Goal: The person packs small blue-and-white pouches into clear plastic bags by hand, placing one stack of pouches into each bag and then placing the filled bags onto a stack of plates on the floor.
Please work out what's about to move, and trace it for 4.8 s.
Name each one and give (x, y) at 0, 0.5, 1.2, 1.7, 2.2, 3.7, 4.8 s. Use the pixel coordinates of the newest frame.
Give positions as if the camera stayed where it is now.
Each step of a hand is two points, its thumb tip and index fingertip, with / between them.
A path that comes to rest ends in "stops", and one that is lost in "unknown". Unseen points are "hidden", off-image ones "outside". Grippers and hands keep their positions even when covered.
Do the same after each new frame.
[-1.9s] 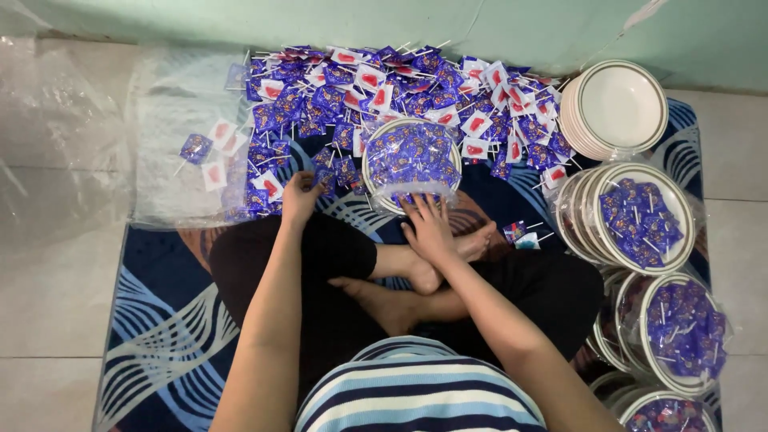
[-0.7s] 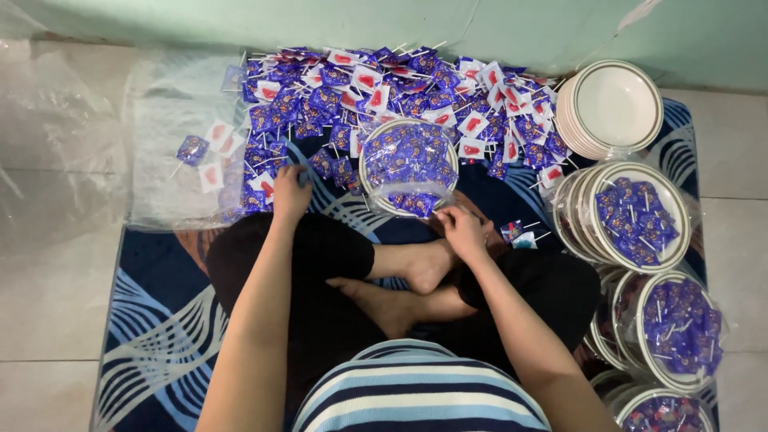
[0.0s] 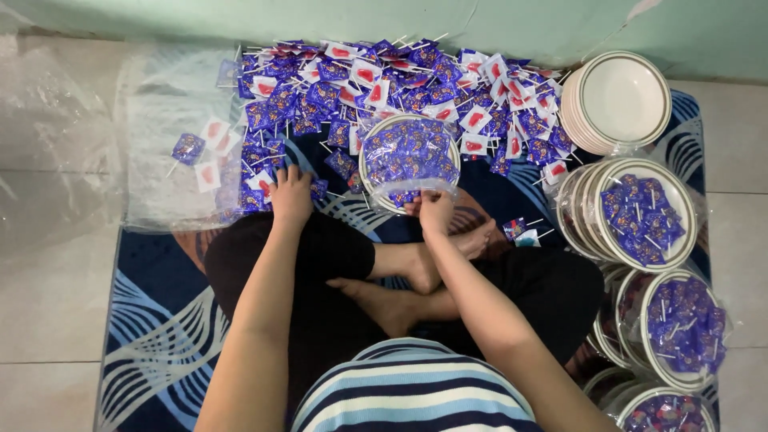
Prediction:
purple wrapped lollipops: (317, 188) (324, 171) (375, 205) (403, 213) (405, 198) hidden hidden
purple wrapped lollipop: hidden hidden (341, 167) (341, 167) (341, 167) (336, 160) (427, 201)
left hand: (303, 192)/(310, 178) (321, 180)/(308, 168) (371, 206)/(365, 191) (343, 182)/(341, 178) (323, 187)/(323, 183) (357, 173)/(346, 169) (328, 187)/(323, 176)
right hand: (424, 188)/(424, 194) (436, 206)/(436, 203) (402, 221)/(402, 210) (426, 224)/(426, 222) (420, 192)/(421, 189) (441, 208)/(438, 204) (439, 222)/(435, 220)

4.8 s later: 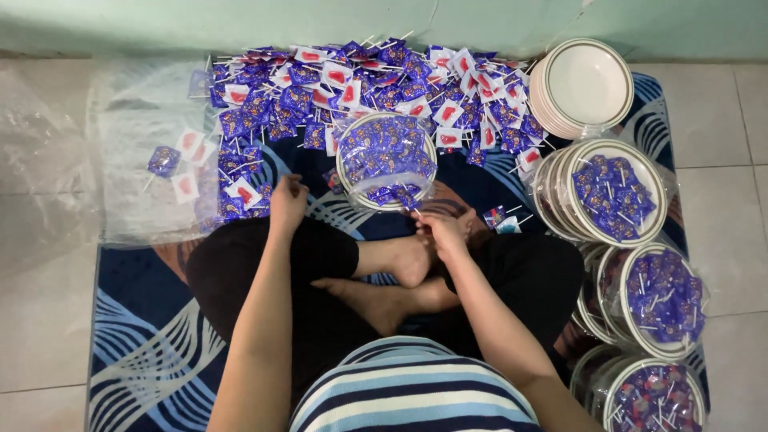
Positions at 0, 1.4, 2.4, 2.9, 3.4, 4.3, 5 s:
purple wrapped lollipop: (449, 138) (449, 138) (458, 148) (408, 201) (408, 194) (400, 191) hidden
purple wrapped lollipop: hidden hidden (291, 174) (295, 190) (293, 186) (296, 176) (361, 179)
left hand: (306, 188)/(301, 178) (310, 185)/(306, 177) (288, 184)/(292, 170) (289, 191)/(279, 178) (284, 198)/(279, 186) (291, 183)/(284, 182) (346, 178)/(346, 174)
right hand: (419, 216)/(415, 214) (445, 175)/(439, 185) (459, 160)/(467, 155) (419, 210)/(421, 212) (405, 207)/(409, 208) (412, 191)/(406, 201) (373, 175)/(375, 171)

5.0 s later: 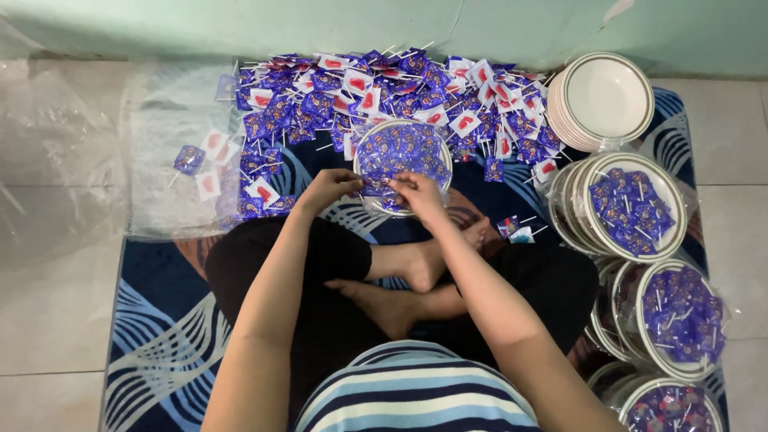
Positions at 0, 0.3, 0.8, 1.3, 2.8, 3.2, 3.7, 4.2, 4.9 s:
purple wrapped lollipop: (377, 185) (418, 204) (420, 200) (415, 198) hidden hidden hidden hidden hidden
purple wrapped lollipop: (493, 170) (493, 170) (493, 170) (493, 170) (493, 190) (424, 204) (412, 201) hidden hidden
purple wrapped lollipops: hidden hidden hidden hidden (330, 162) (331, 166) (332, 169) (336, 169) (405, 208)
left hand: (363, 184)/(363, 179) (320, 179)/(320, 176) (309, 176)/(308, 172) (323, 164)/(325, 149) (323, 191)/(321, 187) (320, 195)/(319, 192) (322, 196)/(320, 193) (325, 196)/(322, 192) (377, 206)/(376, 199)
right hand: (389, 182)/(391, 177) (430, 202)/(432, 198) (420, 204)/(425, 203) (424, 199)/(426, 209) (482, 189)/(485, 181) (430, 217)/(433, 211) (409, 201)/(405, 195) (398, 203)/(405, 185) (411, 214)/(411, 200)

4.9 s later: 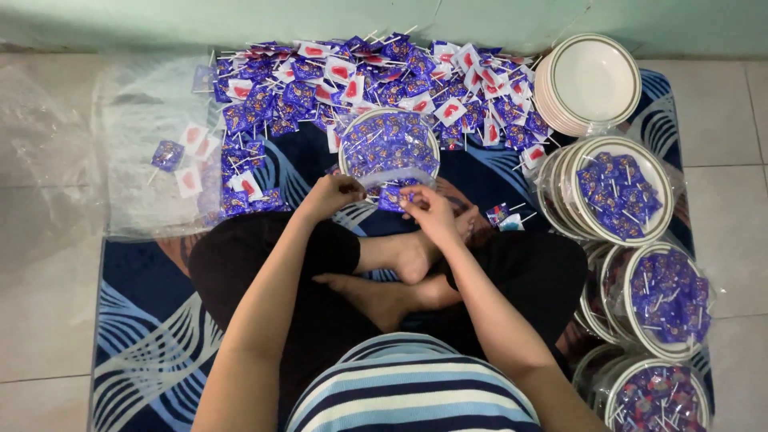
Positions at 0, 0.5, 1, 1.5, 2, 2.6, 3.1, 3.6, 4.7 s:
left hand: (365, 197)/(364, 189) (326, 192)/(328, 186) (329, 195)/(331, 190) (337, 197)/(338, 189) (352, 200)/(348, 185) (358, 206)/(348, 201) (355, 204)/(353, 196) (366, 208)/(355, 194) (352, 210)/(347, 202)
right hand: (400, 204)/(399, 190) (405, 204)/(405, 187) (387, 196)/(387, 192) (376, 197)/(380, 185) (402, 215)/(397, 192) (415, 215)/(409, 202) (426, 196)/(430, 189) (437, 200)/(439, 187) (432, 205)/(435, 198)

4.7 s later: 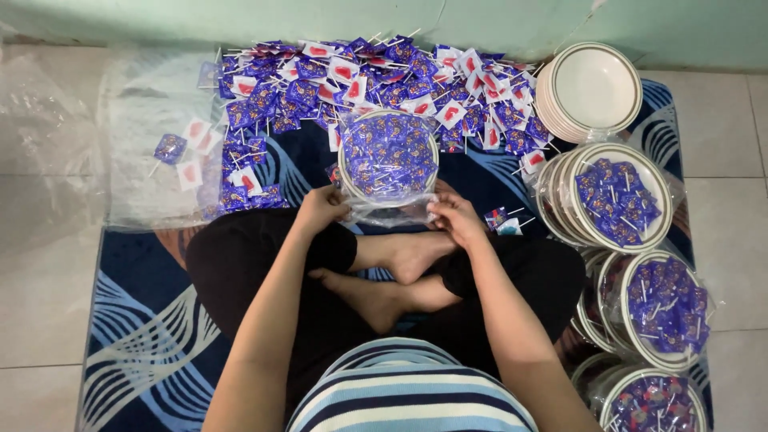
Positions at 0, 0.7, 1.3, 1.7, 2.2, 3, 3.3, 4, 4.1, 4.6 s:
cream plate with dark rim lines: (388, 158) (388, 158) (395, 165) (364, 154) (316, 116) (306, 112) (307, 117) (296, 116) (298, 117) (307, 126)
clear plastic bag of purple lollipops: (388, 162) (387, 162) (397, 170) (367, 158) (323, 121) (315, 114) (315, 118) (306, 118) (309, 119) (316, 130)
left hand: (348, 209)/(343, 201) (338, 174)/(333, 180) (344, 157)/(352, 165) (310, 157)/(317, 158) (254, 139)/(268, 147) (265, 162)/(270, 157) (264, 168)/(263, 167) (251, 154)/(266, 155) stops
right hand: (427, 207)/(431, 200) (440, 204)/(442, 195) (460, 199)/(458, 191) (457, 204)/(453, 189) (456, 167)/(463, 160) (371, 178)/(412, 170) (367, 195)/(372, 193) (408, 231)/(413, 229) (429, 212)/(433, 211) (436, 155)/(442, 147)

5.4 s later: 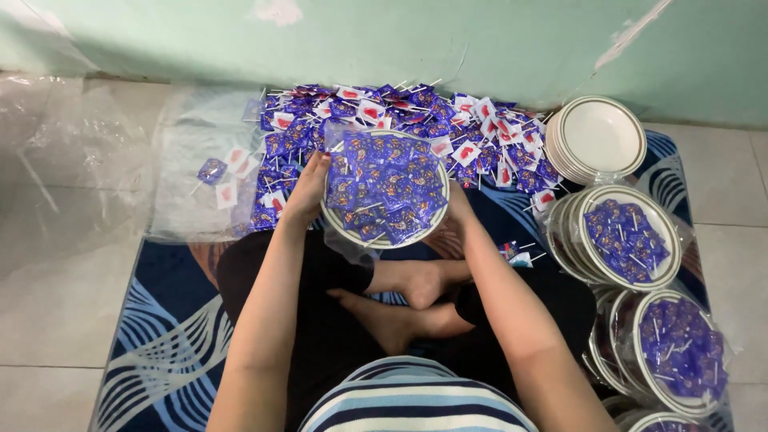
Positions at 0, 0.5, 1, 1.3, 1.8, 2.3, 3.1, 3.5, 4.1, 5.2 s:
cream plate with dark rim lines: (384, 188) (404, 186) (429, 156) (422, 170) (449, 179) (549, 194) (638, 215) (638, 210) stops
clear plastic bag of purple lollipops: (384, 188) (403, 184) (428, 155) (422, 168) (450, 177) (551, 192) (641, 214) (643, 208) stops
cream plate with dark rim lines: (601, 138) (601, 138) (601, 138) (601, 138) (601, 138) (601, 138) (601, 138) (601, 138) (601, 138) (557, 119)
left hand: (335, 150)/(344, 151) (353, 145)/(357, 145) (361, 181)/(368, 212) (356, 170)/(359, 169) (384, 159)/(389, 158) (492, 170)/(499, 153) (583, 193)/(585, 178) (581, 191)/(582, 174) (577, 151)/(570, 137) (533, 121)/(525, 112)
right hand: (425, 188)/(420, 193) (451, 144)/(453, 145) (483, 143)/(477, 140) (477, 147)/(472, 142) (502, 161)/(496, 158) (602, 203)/(599, 196) (670, 247)/(677, 241) (672, 243)/(678, 236) (687, 166)/(686, 159) (600, 125)/(610, 131)

